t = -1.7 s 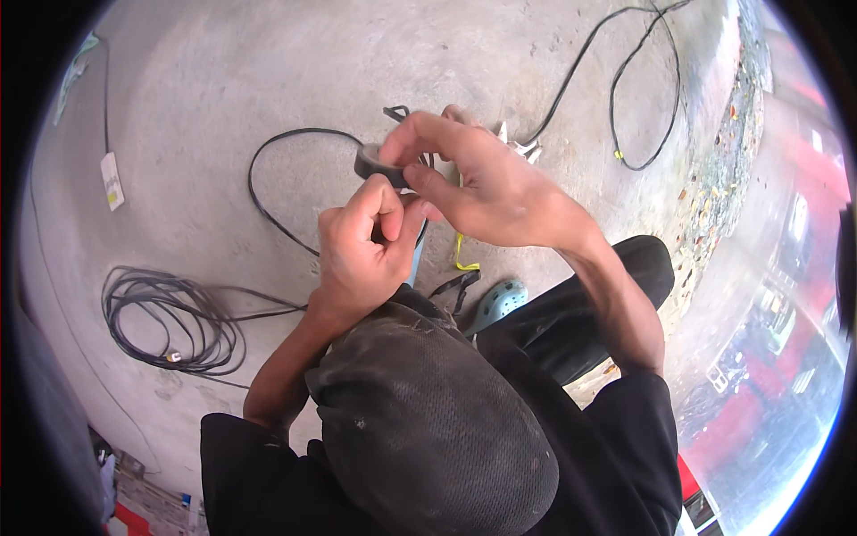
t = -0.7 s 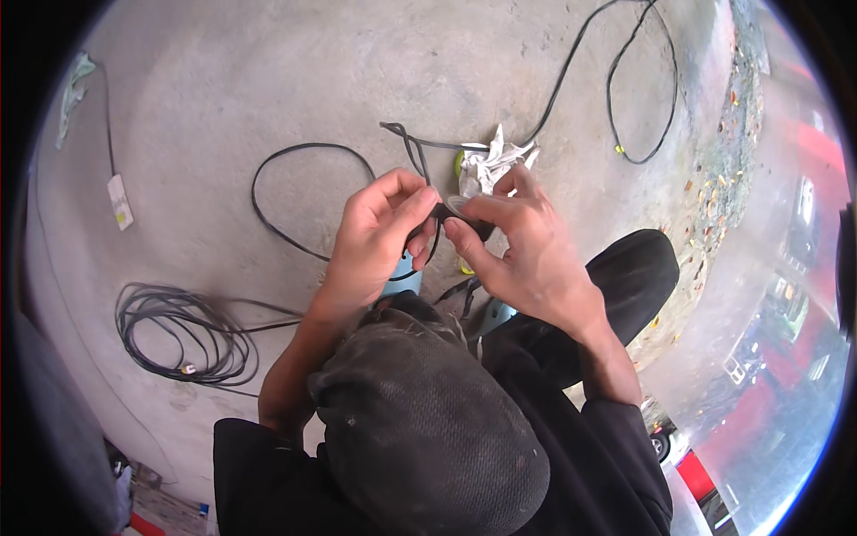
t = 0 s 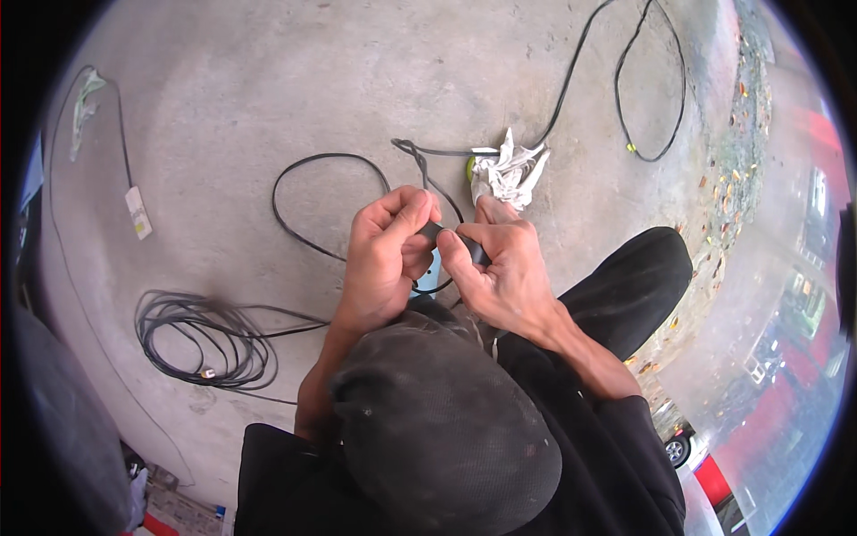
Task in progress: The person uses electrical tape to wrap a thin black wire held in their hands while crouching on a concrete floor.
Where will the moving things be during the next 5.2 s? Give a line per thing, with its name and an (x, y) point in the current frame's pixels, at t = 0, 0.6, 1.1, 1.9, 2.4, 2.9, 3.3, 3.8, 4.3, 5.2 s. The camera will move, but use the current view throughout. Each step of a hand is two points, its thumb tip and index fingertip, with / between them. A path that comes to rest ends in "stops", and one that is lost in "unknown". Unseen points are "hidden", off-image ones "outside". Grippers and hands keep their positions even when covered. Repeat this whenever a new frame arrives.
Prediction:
black electrical tape roll: (469, 248) (487, 253) (468, 244) (437, 202) (403, 210) (401, 184) (402, 199) (423, 248) (477, 230) (419, 166)
long thin black wire: (427, 221) (437, 223) (430, 220) (419, 230) (413, 228) (413, 219) (442, 235) (464, 241) (465, 243) (432, 194)
left hand: (419, 189)/(426, 214) (427, 234)/(439, 210) (407, 220)/(415, 227) (397, 227)/(406, 269) (386, 229)/(391, 267) (399, 226)/(430, 232) (419, 249)/(437, 235) (406, 265)/(444, 235) (409, 271)/(435, 247) (410, 213)/(439, 208)
right hand: (442, 241)/(454, 251) (460, 247)/(481, 264) (450, 254)/(478, 275) (422, 230)/(433, 209) (423, 233)/(421, 214) (464, 199)/(464, 188) (501, 155)/(439, 173) (510, 161)/(478, 184) (459, 157)/(452, 173) (474, 134)/(444, 137)

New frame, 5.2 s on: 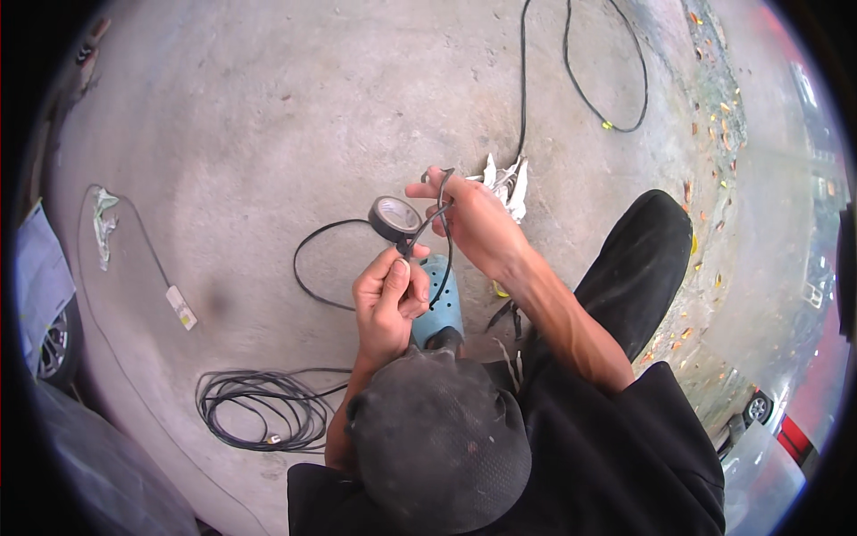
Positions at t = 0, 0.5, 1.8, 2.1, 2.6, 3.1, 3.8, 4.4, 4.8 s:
black electrical tape roll: (395, 218) (383, 212) (307, 190) (407, 199) (353, 185) (400, 187) (454, 240) (451, 250) (450, 258)
long thin black wire: (416, 237) (398, 221) (347, 172) (408, 211) (374, 197) (400, 221) (411, 226) (413, 230) (394, 229)
left hand: (399, 259)/(423, 248) (378, 248)/(402, 234) (269, 217)/(291, 204) (414, 258)/(430, 263) (371, 220)/(379, 215) (403, 233)/(414, 219) (410, 230)/(418, 230) (413, 230)/(420, 236) (390, 230)/(403, 242)
right hand: (437, 175)/(415, 185) (462, 159)/(433, 154) (410, 136)/(368, 164) (422, 115)/(389, 139) (399, 156)/(395, 190) (399, 211)/(416, 197) (433, 243)/(445, 235) (428, 253)/(442, 249) (419, 255)/(449, 267)

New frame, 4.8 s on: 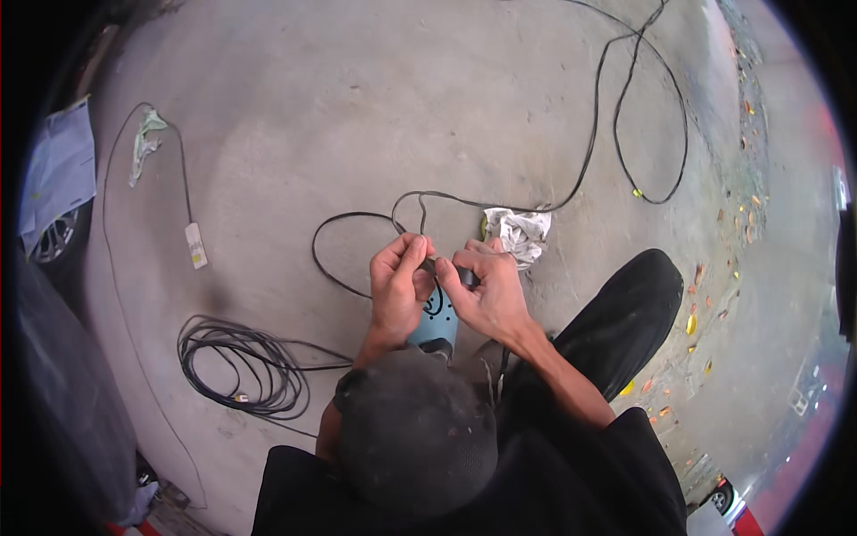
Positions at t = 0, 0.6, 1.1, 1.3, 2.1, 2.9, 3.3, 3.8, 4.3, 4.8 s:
black electrical tape roll: (465, 275) (488, 279) (490, 290) (483, 289) (492, 282) (491, 292) (490, 295) (477, 270) (465, 261) (468, 252)
long thin black wire: (422, 236) (430, 257) (437, 259) (433, 259) (439, 259) (449, 258) (453, 265) (465, 289) (468, 295) (471, 294)
left hand: (418, 235)/(427, 249) (418, 255)/(431, 245) (432, 270)/(439, 230) (423, 267)/(440, 240) (425, 261)/(449, 235) (438, 260)/(441, 254) (435, 267)/(444, 269) (450, 286)/(458, 303) (458, 295)/(473, 305) (466, 299)/(475, 283)
right hand: (438, 264)/(461, 282) (456, 269)/(471, 282) (460, 281)/(472, 287) (455, 280)/(466, 283) (457, 276)/(478, 284) (458, 282)/(486, 298) (456, 284)/(485, 303) (465, 277)/(474, 277) (486, 277)/(479, 257) (496, 256)/(491, 244)

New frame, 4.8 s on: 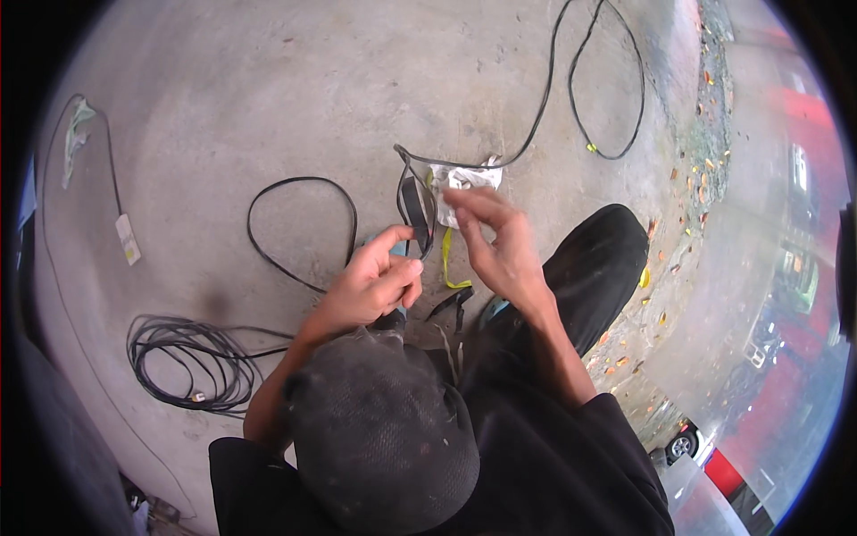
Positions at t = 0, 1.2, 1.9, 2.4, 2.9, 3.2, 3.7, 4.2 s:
black electrical tape roll: (415, 208) (370, 216) (349, 188) (329, 194) (393, 222) (434, 225) (449, 222) (433, 246)
long thin black wire: (422, 255) (399, 277) (383, 235) (387, 237) (387, 175) (386, 207) (390, 213) (396, 223)
left hand: (417, 261)/(425, 242) (420, 249)/(424, 247) (371, 243)/(380, 242) (374, 238)/(377, 231) (377, 227)/(373, 220) (379, 209)/(390, 202) (381, 195)/(397, 200) (388, 197)/(391, 216)
right hand: (449, 210)/(442, 196) (359, 198)/(384, 204) (340, 200)/(358, 204) (333, 204)/(350, 203) (373, 237)/(390, 245) (433, 243)/(437, 236) (418, 219)/(440, 216) (411, 242)/(422, 243)

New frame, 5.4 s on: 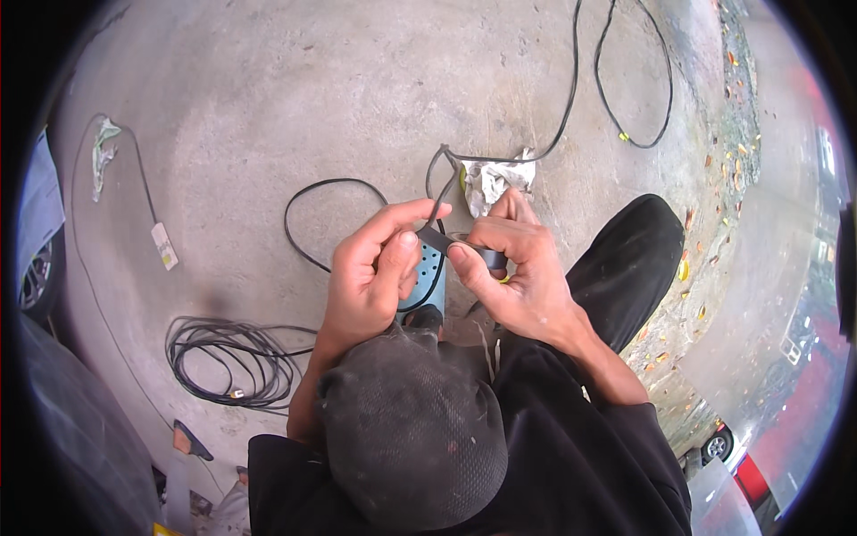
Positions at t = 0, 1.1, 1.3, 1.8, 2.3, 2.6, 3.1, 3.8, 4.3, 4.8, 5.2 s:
black electrical tape roll: (483, 255) (488, 256) (490, 252) (456, 223) (406, 206) (395, 211) (412, 202) (465, 223) (478, 251) (459, 256) (475, 242)
long thin black wire: (427, 226) (433, 229) (431, 228) (411, 218) (432, 236) (431, 239) (422, 252) (426, 226) (437, 225) (419, 219) (420, 209)
left hand: (412, 229)/(437, 207) (431, 242)/(432, 187) (425, 236)/(426, 192) (404, 225)/(411, 222) (426, 246)/(438, 268) (424, 246)/(451, 260) (435, 247)/(453, 241) (428, 236)/(436, 226) (439, 224)/(440, 230) (412, 209)/(417, 228) (413, 221)/(418, 220)
right hand: (454, 256)/(482, 263) (456, 254)/(480, 258) (458, 252)/(474, 251) (451, 236)/(457, 230) (427, 220)/(418, 206) (426, 221)/(409, 208) (401, 189)/(415, 165) (455, 243)/(457, 204) (454, 248)/(478, 247) (438, 252)/(457, 258) (448, 240)/(462, 241)

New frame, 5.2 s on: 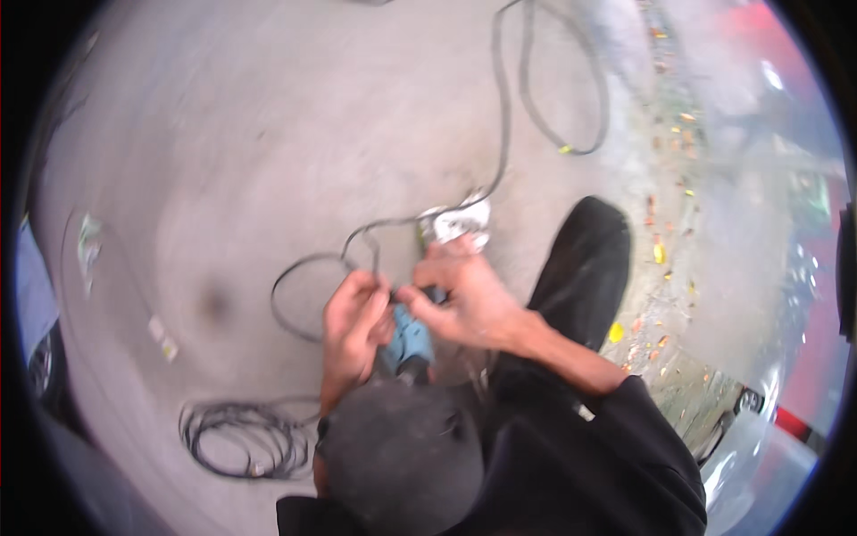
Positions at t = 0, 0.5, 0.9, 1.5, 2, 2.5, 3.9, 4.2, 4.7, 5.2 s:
black electrical tape roll: (431, 293) (407, 284) (418, 279) (402, 272) (392, 255) (379, 262) (427, 288) (407, 292) (407, 288) (419, 305)
long thin black wire: (378, 276) (371, 277) (376, 273) (384, 287) (394, 289) (404, 281) (396, 276) (380, 273) (378, 263) (376, 289)
left hand: (374, 288)/(379, 286) (372, 282)/(372, 278) (370, 276)/(375, 274) (365, 290)/(381, 304) (385, 290)/(403, 303) (392, 287)/(405, 257) (392, 272)/(397, 272) (386, 272)/(386, 276) (371, 257)/(375, 269) (364, 275)/(379, 280)
right hand: (406, 298)/(420, 296) (394, 289)/(406, 281) (408, 285)/(413, 277) (401, 287)/(404, 278) (401, 280)/(404, 263) (400, 278)/(390, 262) (413, 291)/(418, 279) (400, 290)/(411, 282) (390, 292)/(410, 295) (398, 306)/(421, 311)

